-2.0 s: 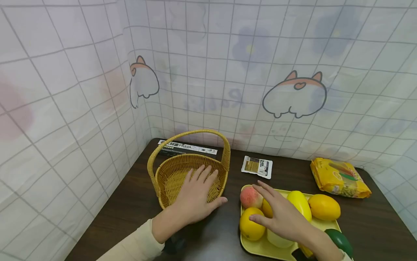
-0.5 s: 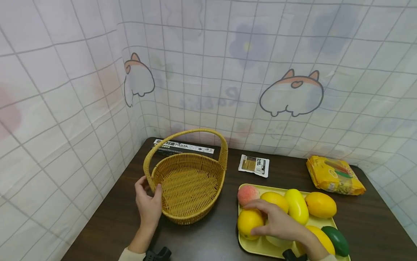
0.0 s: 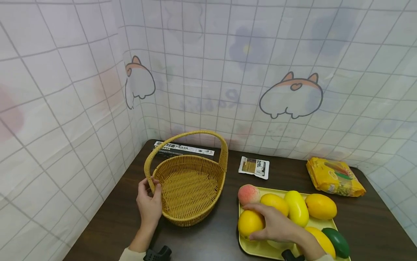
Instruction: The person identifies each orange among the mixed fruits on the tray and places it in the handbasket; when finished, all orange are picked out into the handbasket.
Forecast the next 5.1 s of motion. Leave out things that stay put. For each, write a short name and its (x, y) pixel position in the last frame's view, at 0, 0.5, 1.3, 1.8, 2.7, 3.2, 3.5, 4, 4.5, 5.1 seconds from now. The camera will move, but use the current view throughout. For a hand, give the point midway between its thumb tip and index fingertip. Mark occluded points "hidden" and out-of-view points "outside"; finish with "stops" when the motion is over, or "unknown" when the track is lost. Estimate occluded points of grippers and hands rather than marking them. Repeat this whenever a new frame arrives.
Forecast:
yellow-orange citrus fruit: (251, 224) (254, 221) (231, 196) (208, 189) (185, 190) (179, 199) (177, 204) (178, 204) (183, 204) (183, 204)
right hand: (243, 218) (246, 213) (227, 189) (207, 182) (183, 183) (175, 192) (178, 192) (178, 189) (190, 191) (206, 192)

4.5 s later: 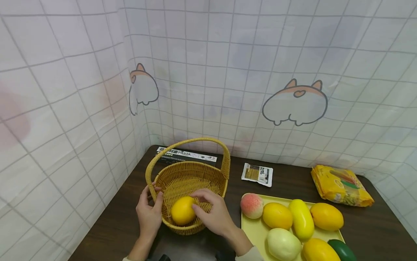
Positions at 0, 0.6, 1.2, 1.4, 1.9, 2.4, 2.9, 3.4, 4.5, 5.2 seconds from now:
yellow-orange citrus fruit: (278, 216) (278, 216) (278, 216) (278, 216) (278, 216) (278, 216) (277, 217) (275, 219) (276, 198) (249, 190)
right hand: (192, 198) (208, 199) (242, 185) (253, 183) (271, 189) (271, 198) (270, 204) (268, 208) (269, 187) (244, 183)

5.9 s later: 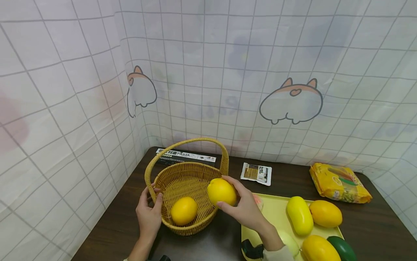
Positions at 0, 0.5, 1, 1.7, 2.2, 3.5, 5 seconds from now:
yellow-orange citrus fruit: (222, 194) (212, 197) (207, 195) (199, 189) (196, 189) (205, 194) (205, 194)
right hand: (219, 187) (209, 190) (203, 189) (196, 182) (194, 182) (205, 203) (304, 209)

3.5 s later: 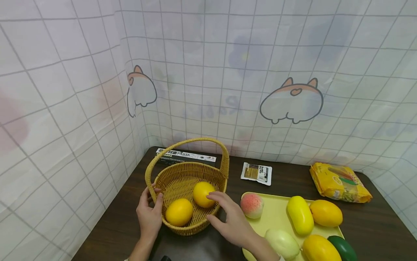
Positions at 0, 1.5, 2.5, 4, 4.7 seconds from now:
right hand: (206, 203) (304, 208) (318, 231) (307, 241) (318, 230)

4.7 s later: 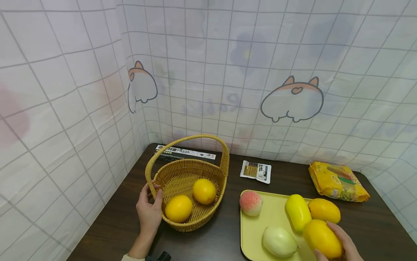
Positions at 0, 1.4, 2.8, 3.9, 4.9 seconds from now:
yellow-orange citrus fruit: (323, 239) (255, 195) (202, 193) (199, 198) (198, 201)
right hand: (316, 228) (252, 189) (200, 191) (196, 194) (205, 190)

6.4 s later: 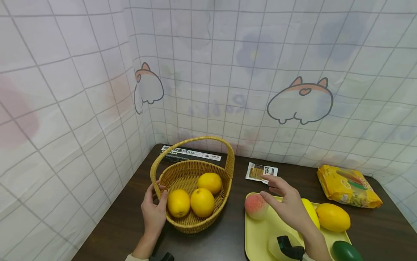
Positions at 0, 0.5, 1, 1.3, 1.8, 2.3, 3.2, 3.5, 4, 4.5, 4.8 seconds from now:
yellow-orange citrus fruit: (333, 217) (333, 217) (333, 217) (333, 217) (333, 217) (332, 217) (331, 214) (336, 206) (324, 191) (300, 185) (283, 185)
right hand: (259, 181) (292, 181) (314, 185) (322, 186) (329, 193) (326, 203) (325, 203) (332, 195) (321, 180) (296, 174) (277, 175)

